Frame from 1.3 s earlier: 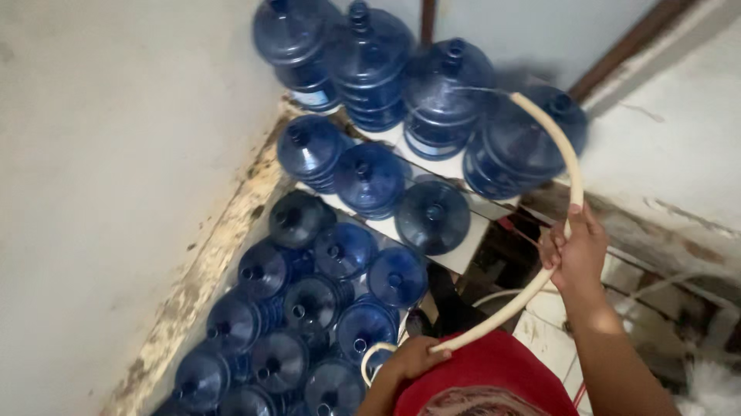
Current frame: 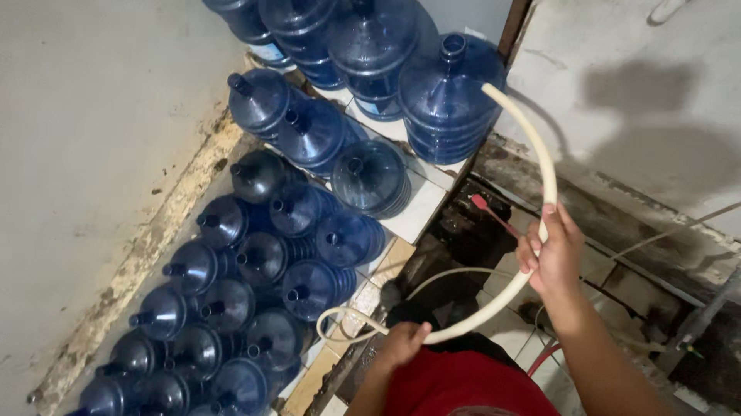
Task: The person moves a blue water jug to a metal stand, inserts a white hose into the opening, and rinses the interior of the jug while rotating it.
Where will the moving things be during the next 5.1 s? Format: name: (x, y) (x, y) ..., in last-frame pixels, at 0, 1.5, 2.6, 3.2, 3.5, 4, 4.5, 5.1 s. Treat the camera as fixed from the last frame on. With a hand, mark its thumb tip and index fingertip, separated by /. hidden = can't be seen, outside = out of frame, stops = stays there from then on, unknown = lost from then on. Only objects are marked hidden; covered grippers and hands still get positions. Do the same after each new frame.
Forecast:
blue water jug: (449, 102) (440, 141) outside (542, 408) (575, 366) (537, 307) (519, 289) (519, 301)
white hose: (546, 225) (555, 298) outside outside outside outside outside outside
left hand: (427, 325)/(422, 337) (455, 134)/(447, 116) outside outside outside (545, 358)/(577, 366) (530, 328)/(558, 328) (514, 348)/(543, 356)
right hand: (549, 206)/(538, 194) (552, 340)/(561, 311) outside outside outside outside outside outside

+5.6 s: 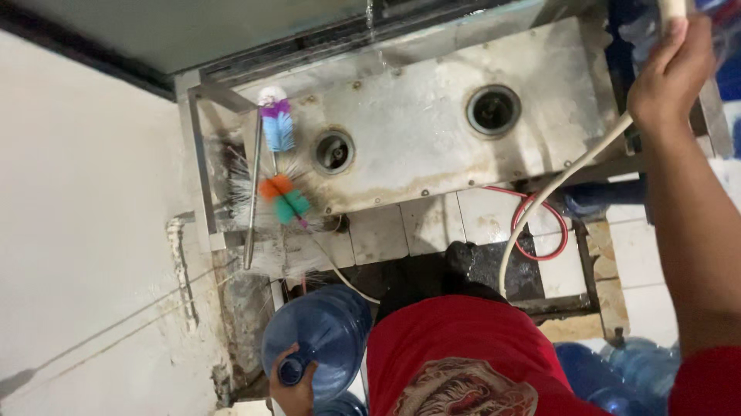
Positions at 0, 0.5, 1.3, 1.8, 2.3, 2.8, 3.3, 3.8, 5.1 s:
blue water jug: (317, 339) (289, 353) (277, 336) (300, 343) (358, 285) (395, 91) (398, 97) (409, 93) (379, 46)
white hose: (608, 139) (594, 141) (581, 240) (564, 213) (593, 189) (623, 147) (499, 173) (450, 196) (526, 122)
left hand: (317, 362)/(295, 348) (289, 370)/(271, 360) (287, 355)/(273, 338) (291, 396)/(291, 379) (321, 307)/(265, 317) (301, 115)/(281, 116) (288, 136)/(288, 128) (295, 133)/(308, 124) (341, 82)/(300, 82)
right hand: (674, 31)/(660, 48) (683, 78)/(671, 77) (575, 257)/(558, 249) (582, 232)/(572, 247) (621, 227)/(610, 209) (685, 224)/(661, 205) (549, 223)/(545, 219) (477, 226)/(484, 218) (567, 167)/(567, 156)

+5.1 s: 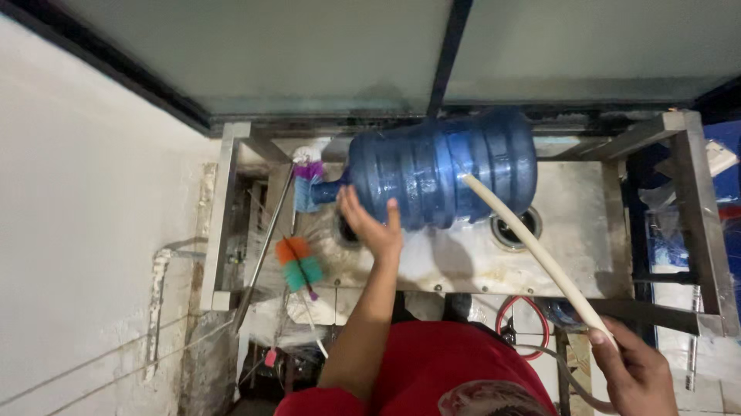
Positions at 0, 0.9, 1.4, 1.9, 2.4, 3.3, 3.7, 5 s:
blue water jug: (438, 172) (439, 179) (435, 190) (444, 194) (445, 199) (446, 206) (440, 205) (446, 213)
white hose: (558, 274) (636, 283) (658, 287) (653, 293) (658, 296) (598, 287) (543, 260) (499, 303)
left hand: (395, 193)/(354, 181) (556, 181)/(540, 138) (540, 211)/(543, 197) (547, 179)/(542, 171) (561, 188)/(543, 151) (479, 200)/(465, 166) (428, 188)/(407, 162) (348, 227)/(346, 232)
right hand: (595, 334)/(592, 317) (677, 347)/(662, 336) (704, 356)/(688, 342) (701, 351)/(683, 337) (709, 362)/(698, 348) (668, 345)/(658, 332) (595, 315)/(589, 304) (555, 342)/(551, 323)

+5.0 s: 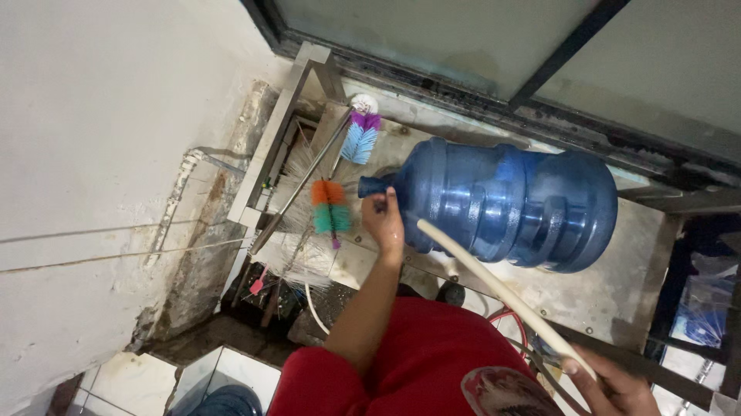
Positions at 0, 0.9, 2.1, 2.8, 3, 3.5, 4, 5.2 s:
blue water jug: (500, 207) (514, 206) (484, 199) (496, 198) (494, 193) (495, 208) (494, 214) (497, 225)
white hose: (523, 311) (511, 299) (566, 324) (534, 284) (531, 279) (529, 296) (521, 312) (543, 328)
left hand: (395, 188)/(390, 192) (379, 165)/(379, 161) (383, 161)/(370, 173) (421, 165)/(415, 143) (422, 148)/(422, 127) (438, 142)/(429, 126) (418, 160)/(418, 145) (382, 178)/(374, 173)
right hand: (571, 366)/(571, 347) (549, 356)/(550, 334) (611, 389)/(609, 376) (567, 340)/(568, 320) (555, 335)/(560, 314) (560, 352)/(558, 332) (556, 362)/(553, 341) (584, 387)/(588, 368)

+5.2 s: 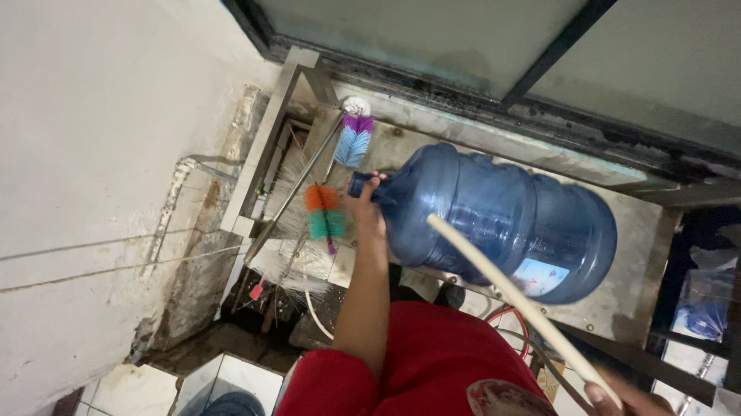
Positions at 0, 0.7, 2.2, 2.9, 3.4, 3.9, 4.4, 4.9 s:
blue water jug: (494, 224) (489, 215) (509, 182) (523, 197) (518, 209) (502, 214) (491, 214) (483, 216)
white hose: (544, 327) (564, 316) (666, 361) (689, 367) (684, 362) (682, 344) (611, 319) (530, 305)
left hand: (377, 181)/(369, 176) (361, 175)/(356, 179) (576, 221)/(588, 189) (614, 233)/(627, 197) (611, 237)/(616, 211) (595, 242)/(605, 201) (499, 186)/(485, 154) (445, 172)/(439, 142)
right hand: (588, 386)/(591, 366) (613, 383)/(621, 369) outside outside/(725, 414) outside/(723, 407) (726, 415)/(719, 402) (652, 387)/(650, 370) (568, 367)/(569, 348)

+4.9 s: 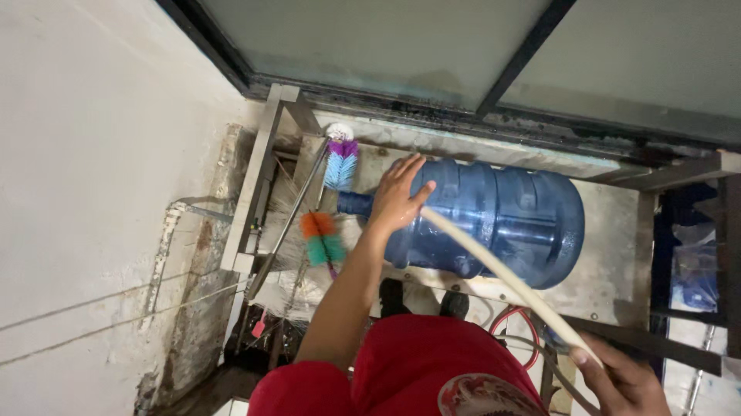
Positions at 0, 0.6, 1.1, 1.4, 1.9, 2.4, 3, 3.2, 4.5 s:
blue water jug: (475, 222) (470, 231) (474, 221) (466, 215) (462, 212) (463, 215) (478, 237) (478, 238) (474, 218)
white hose: (533, 300) (526, 304) (555, 318) (629, 329) (666, 344) (676, 326) (575, 328) (546, 324) (548, 306)
left hand: (434, 185)/(423, 158) (368, 204)/(352, 215) (357, 206)/(360, 208) (347, 204)/(349, 208) (344, 201)/(347, 204) (338, 204)/(344, 207) (347, 199)/(350, 199) (347, 196)/(348, 197) (336, 197)/(346, 199)
right hand: (578, 356)/(576, 337) (561, 357)/(554, 337) (600, 379)/(597, 357) (682, 399)/(683, 387) (710, 415)/(688, 397) (716, 408)/(694, 388) (630, 386)/(621, 364) (596, 378)/(589, 352) (605, 356)/(598, 338)

